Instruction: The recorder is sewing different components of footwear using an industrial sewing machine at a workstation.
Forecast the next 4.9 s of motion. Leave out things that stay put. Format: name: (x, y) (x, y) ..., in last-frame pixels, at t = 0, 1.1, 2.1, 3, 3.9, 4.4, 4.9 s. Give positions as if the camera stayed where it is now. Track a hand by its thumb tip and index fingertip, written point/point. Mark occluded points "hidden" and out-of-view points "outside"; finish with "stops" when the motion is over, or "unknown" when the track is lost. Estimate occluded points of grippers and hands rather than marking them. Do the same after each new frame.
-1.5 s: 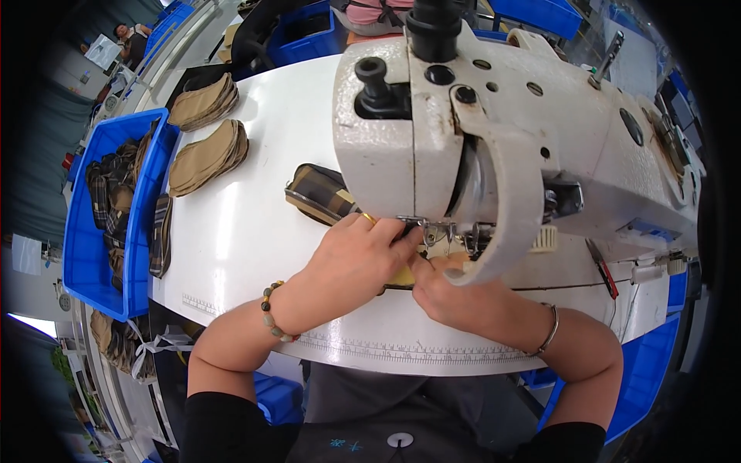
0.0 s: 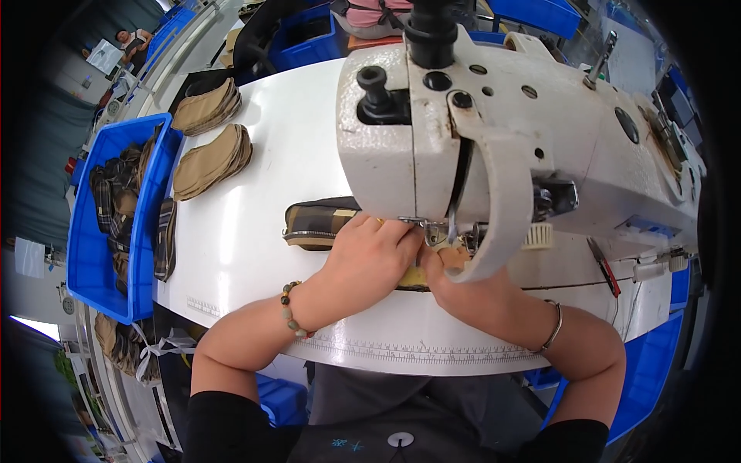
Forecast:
plaid and tan fabric piece: (336, 227) (333, 227) (350, 252) (368, 281) (368, 286) (376, 290) (384, 292)
left hand: (404, 257)/(412, 236) (390, 260)/(412, 244) (400, 255)/(410, 236) (384, 231)/(391, 225) (391, 247)/(409, 233) (396, 256)/(411, 235) (386, 263)/(401, 242)
right hand: (436, 273)/(423, 256) (433, 275)/(423, 260) (434, 263)/(426, 255) (433, 270)/(420, 255) (426, 287)/(409, 260) (428, 285)/(420, 271) (421, 307)/(419, 295)

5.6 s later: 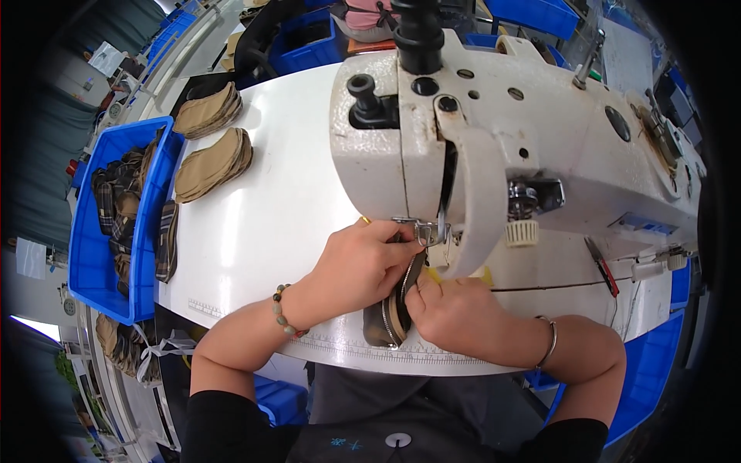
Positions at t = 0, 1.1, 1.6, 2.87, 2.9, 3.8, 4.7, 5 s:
plaid and tan fabric piece: (394, 295) (389, 258) (392, 254) (394, 246) (394, 246) (394, 240) (395, 229) (400, 228)
left hand: (401, 263)/(414, 252) (393, 299)/(413, 279) (384, 295)/(408, 276) (400, 267)/(413, 249) (400, 265)/(413, 246) (395, 289)/(403, 275) (404, 265)/(409, 256) (398, 254)/(403, 242)
right hand: (429, 304)/(425, 288) (416, 332)/(429, 327) (416, 328)/(414, 311) (429, 299)/(428, 283) (430, 295)/(429, 279) (427, 321)/(420, 304) (428, 297)/(420, 277) (431, 285)/(417, 258)

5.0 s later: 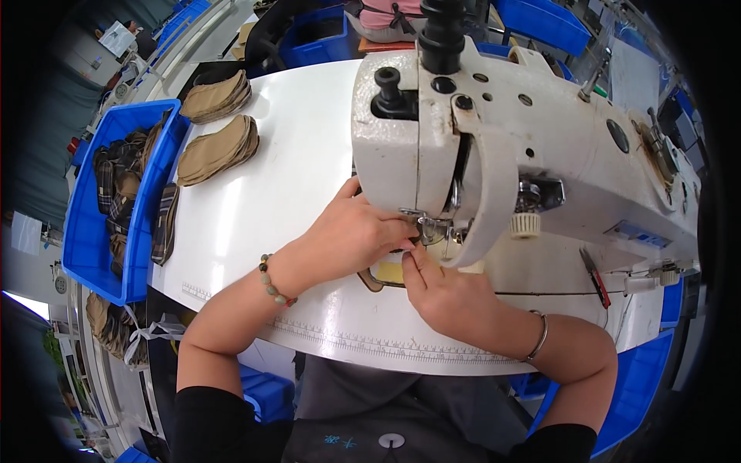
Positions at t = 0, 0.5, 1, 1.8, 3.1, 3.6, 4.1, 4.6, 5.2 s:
plaid and tan fabric piece: (399, 226) (393, 225) (378, 211) (349, 196) (354, 188) (338, 204) (332, 222) (338, 209) (334, 214)
left hand: (396, 251)/(401, 240) (396, 249)/(408, 237) (394, 248)/(406, 236) (394, 245)/(404, 224) (385, 250)/(405, 233) stops
right hand: (426, 284)/(414, 257) (421, 290)/(410, 262) (422, 290)/(410, 262) (425, 274)/(417, 255) (442, 267)/(428, 242) (433, 268)/(421, 257) (425, 255)/(431, 254) (437, 272)/(429, 264) (435, 276)/(424, 255)

